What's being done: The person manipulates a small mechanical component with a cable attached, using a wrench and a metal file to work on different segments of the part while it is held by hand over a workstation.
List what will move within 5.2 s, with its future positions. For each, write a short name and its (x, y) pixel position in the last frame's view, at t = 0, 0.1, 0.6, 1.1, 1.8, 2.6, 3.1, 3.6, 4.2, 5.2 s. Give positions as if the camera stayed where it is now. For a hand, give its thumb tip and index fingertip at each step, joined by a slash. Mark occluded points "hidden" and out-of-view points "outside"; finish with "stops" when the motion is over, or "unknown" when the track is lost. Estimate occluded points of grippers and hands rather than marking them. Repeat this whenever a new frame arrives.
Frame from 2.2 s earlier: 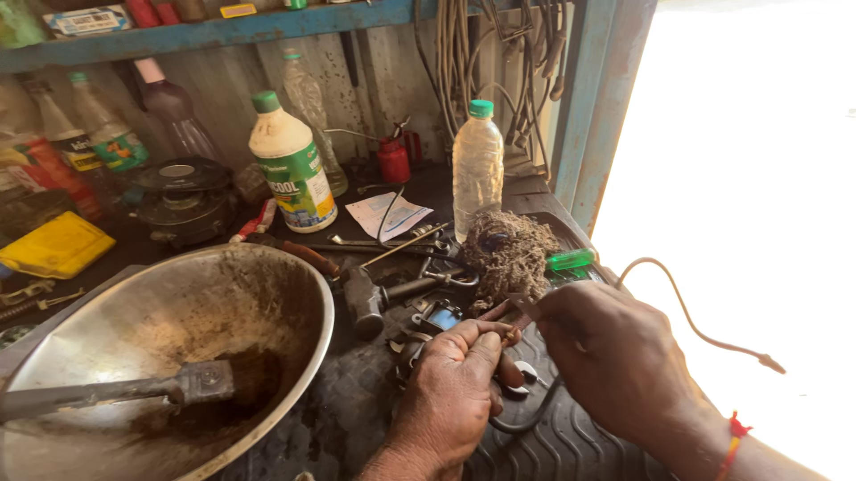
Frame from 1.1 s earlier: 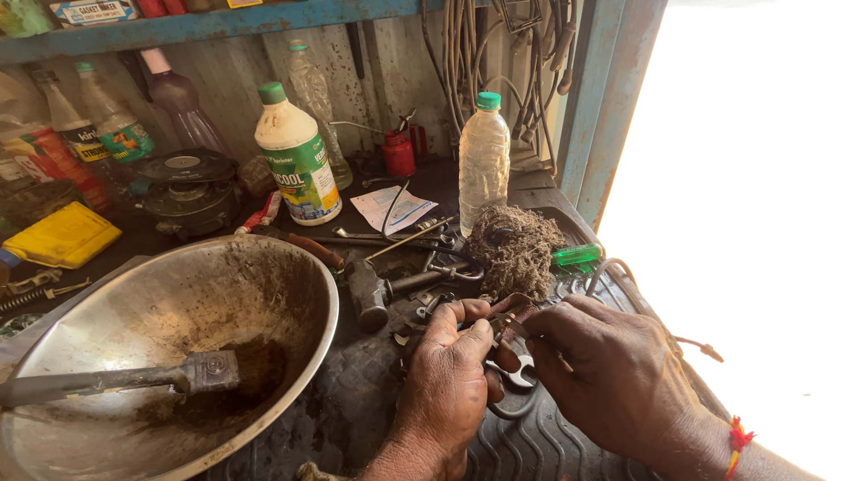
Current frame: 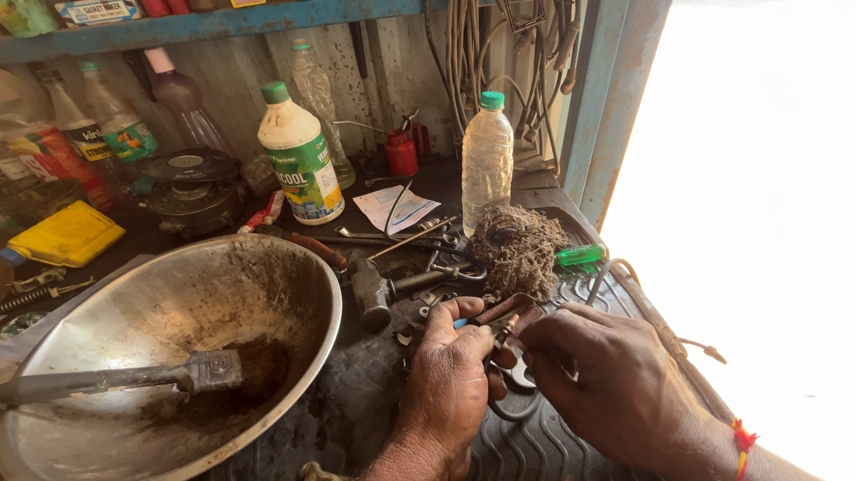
black cable with copper end: (609, 265) (607, 263) (606, 262) (608, 263) (606, 271) (652, 287) (647, 314) (630, 329) (626, 323) (628, 316)
small flat metal file blade: (514, 342) (515, 324) (508, 328) (513, 323) (502, 328) (537, 292) (595, 336) (573, 372) (567, 365) (561, 360)
left hand: (485, 324)/(483, 306) (480, 330)/(485, 307) (478, 328)/(483, 304) (481, 328)/(485, 308) (478, 324)/(482, 308) (520, 329)/(529, 347) (547, 367)/(560, 408) (549, 373)/(549, 412) (537, 358)/(550, 408) (533, 352)/(552, 396)
right hand: (527, 351)/(522, 335) (537, 338)/(534, 329) (532, 345)/(530, 331) (533, 343)/(533, 327) (530, 350)/(534, 340) (561, 314)/(564, 302) (611, 351)/(620, 332) (596, 400)/(592, 383) (584, 396)/(585, 376) (576, 389)/(585, 373)

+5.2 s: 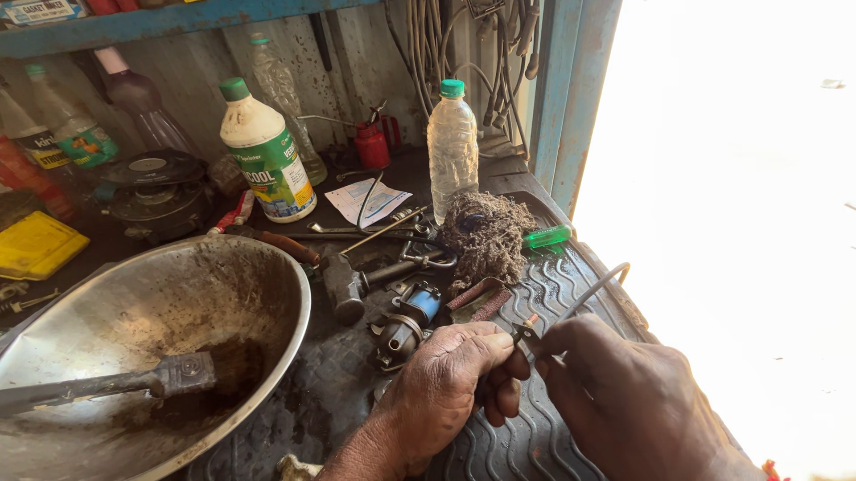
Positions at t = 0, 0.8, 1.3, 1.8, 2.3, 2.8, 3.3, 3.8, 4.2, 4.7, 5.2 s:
black cable with copper end: (588, 294) (611, 306) (606, 297) (602, 302) (607, 301) (580, 274) (577, 264) (599, 291) (595, 283) (594, 285) (646, 262)
small flat metal file blade: (530, 341) (561, 336) (569, 324) (563, 369) (558, 370) (557, 349) (551, 350) (548, 340) (545, 338) (547, 350) (552, 292)
left hand: (499, 335)/(520, 377) (522, 333)/(515, 347) (537, 393)/(532, 374) (526, 394)/(517, 387) (528, 392)/(520, 380) (533, 365)/(522, 367) (529, 358)/(523, 364) (524, 349)/(527, 362) (531, 346)/(536, 359) (525, 346)/(533, 360) (510, 330)/(527, 353)
right hand: (545, 368)/(553, 352) (572, 356)/(581, 336) (584, 344)/(586, 323) (581, 391)/(587, 384) (565, 381)/(574, 374) (572, 374)/(571, 354) (562, 373)/(564, 357) (562, 363)/(560, 346) (562, 366)/(560, 344) (558, 373)/(560, 354) (570, 318)/(574, 299)

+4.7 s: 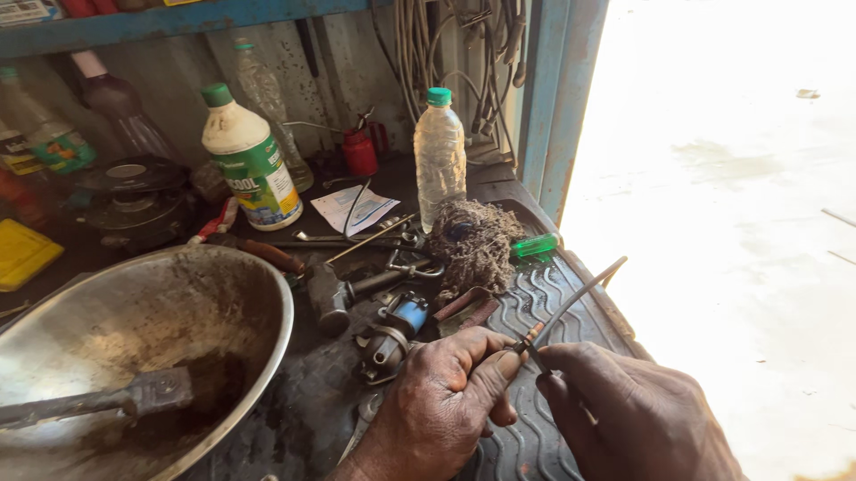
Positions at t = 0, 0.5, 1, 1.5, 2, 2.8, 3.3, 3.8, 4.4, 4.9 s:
black cable with copper end: (580, 294) (631, 272) (612, 265) (614, 269) (583, 275) (576, 290) (524, 333) (490, 320) (505, 324) (497, 320)
small flat metal file blade: (535, 358) (540, 300) (518, 326) (522, 329) (532, 325) (519, 346) (578, 337) (499, 375) (520, 396) (510, 401)
left hand: (514, 355)/(522, 368) (498, 339)/(516, 362) (499, 339)/(514, 356) (497, 341)/(513, 361) (503, 348)/(505, 341) (514, 361)/(502, 356) (471, 347)/(476, 349) (476, 367)/(486, 351) (489, 385)/(496, 368) (491, 386)/(496, 367)
right hand: (546, 381)/(548, 362) (558, 326)/(562, 307) (530, 348)/(520, 328) (529, 355)/(521, 340) (554, 347)/(549, 326) (536, 370)/(528, 350) (567, 343)/(559, 332) (524, 362)/(511, 359) (533, 379)/(523, 377) (530, 389)/(509, 380)

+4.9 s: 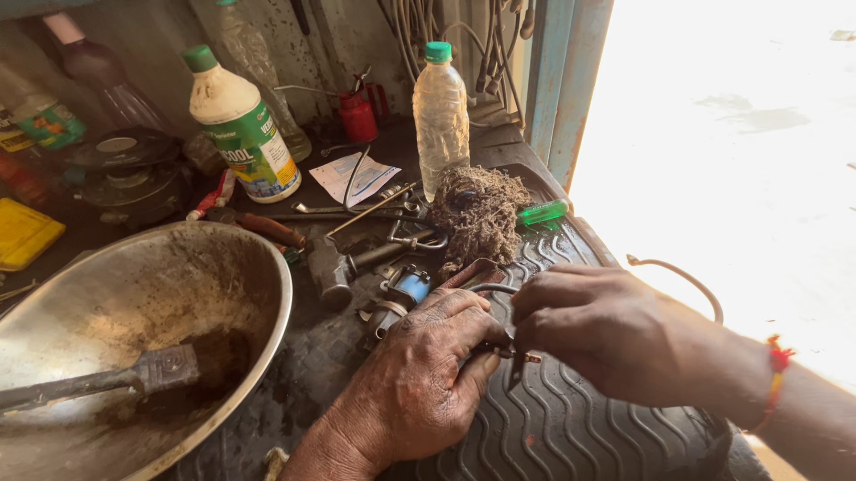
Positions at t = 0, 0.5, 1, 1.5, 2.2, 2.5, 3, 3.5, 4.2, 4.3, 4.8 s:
black cable with copper end: (502, 287) (506, 290) (511, 296) (508, 296) (553, 305) (553, 289) (536, 216) (537, 239) (533, 238) (529, 237) (516, 246)
small flat metal file blade: (516, 370) (517, 378) (534, 383) (526, 376) (569, 376) (589, 332) (578, 309) (541, 343) (526, 350) (534, 334) (520, 354)
left hand: (496, 355)/(501, 336) (496, 356)/(501, 341) (500, 363)/(502, 352) (503, 367)/(502, 349) (520, 363)/(510, 280) (510, 384)/(493, 283) (496, 274)/(488, 279) (495, 299)/(501, 280) (492, 294)/(498, 282) (490, 290)/(491, 277) (482, 289)/(484, 279)
right hand: (537, 358)/(514, 349) (546, 367)/(516, 362) (541, 370)/(516, 368) (533, 365)/(521, 360) (588, 373)/(574, 363) (599, 333)/(592, 323) (603, 325)/(605, 310) (573, 360)/(563, 348) (556, 381)/(542, 358) (569, 364)/(568, 354) (557, 396)/(558, 382)

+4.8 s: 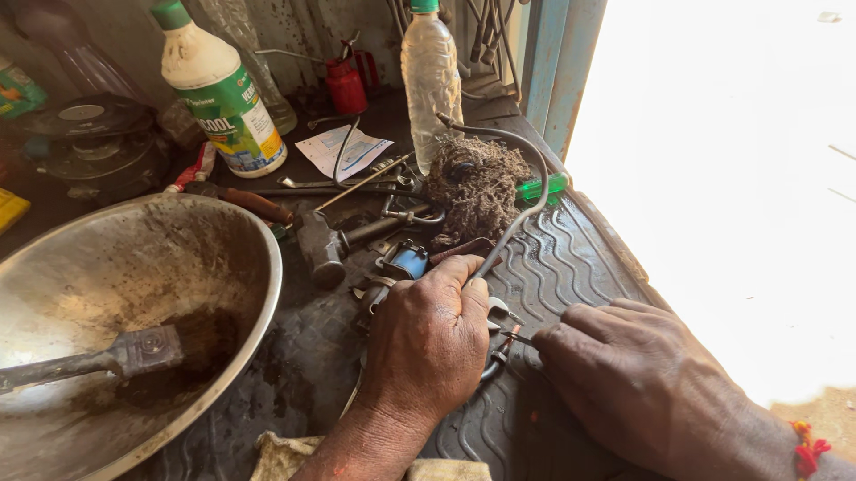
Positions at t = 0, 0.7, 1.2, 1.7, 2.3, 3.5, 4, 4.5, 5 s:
black cable with copper end: (516, 224) (520, 226) (534, 222) (524, 226) (522, 221) (522, 222) (521, 223) (521, 223) (523, 189)
small flat metal file blade: (519, 338) (548, 311) (527, 339) (530, 323) (536, 324) (533, 342) (524, 339) (521, 358) (563, 319)
left hand: (480, 271)/(481, 260) (483, 276)/(481, 262) (487, 284)/(485, 267) (480, 280)/(479, 268) (472, 293)/(467, 275) (473, 292)/(468, 282) (475, 290)/(468, 281) (473, 290)/(470, 276) (474, 254)/(473, 297)
right hand: (557, 380)/(559, 366) (576, 330)/(574, 321) (550, 365)/(542, 346) (550, 342)/(553, 332) (565, 350)/(569, 342) (547, 364)/(553, 353) (547, 369)/(548, 352) (546, 386)/(540, 374) (573, 333)/(586, 314)

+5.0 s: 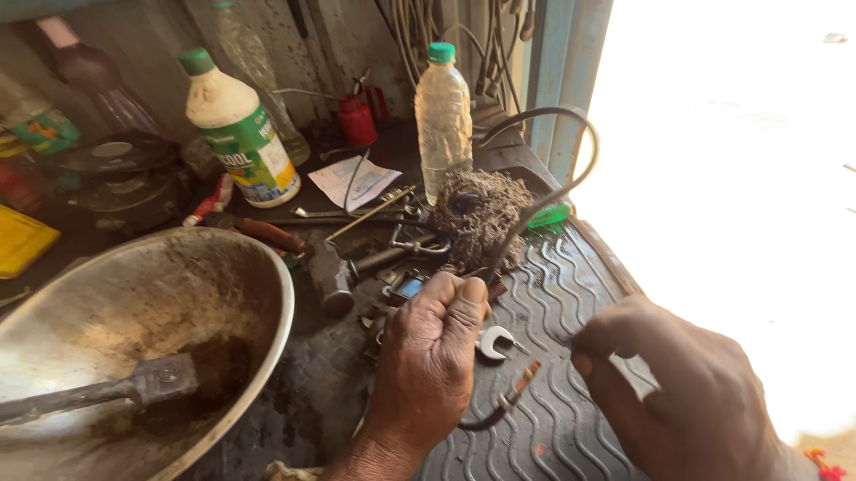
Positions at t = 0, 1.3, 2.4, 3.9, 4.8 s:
black cable with copper end: (524, 218) (508, 213) (509, 259) (500, 258) (499, 222)
small flat metal file blade: (564, 343) (517, 388) (548, 366) (523, 377) (544, 334)
left hand: (478, 280)/(477, 321) (471, 276)/(486, 322) (481, 302)/(479, 294) (475, 309)/(464, 318) (471, 286)/(484, 314)
right hand: (574, 357)/(587, 339) (536, 401)/(533, 387) (579, 387)/(580, 378) (548, 395)/(541, 378) (561, 353)/(567, 340)

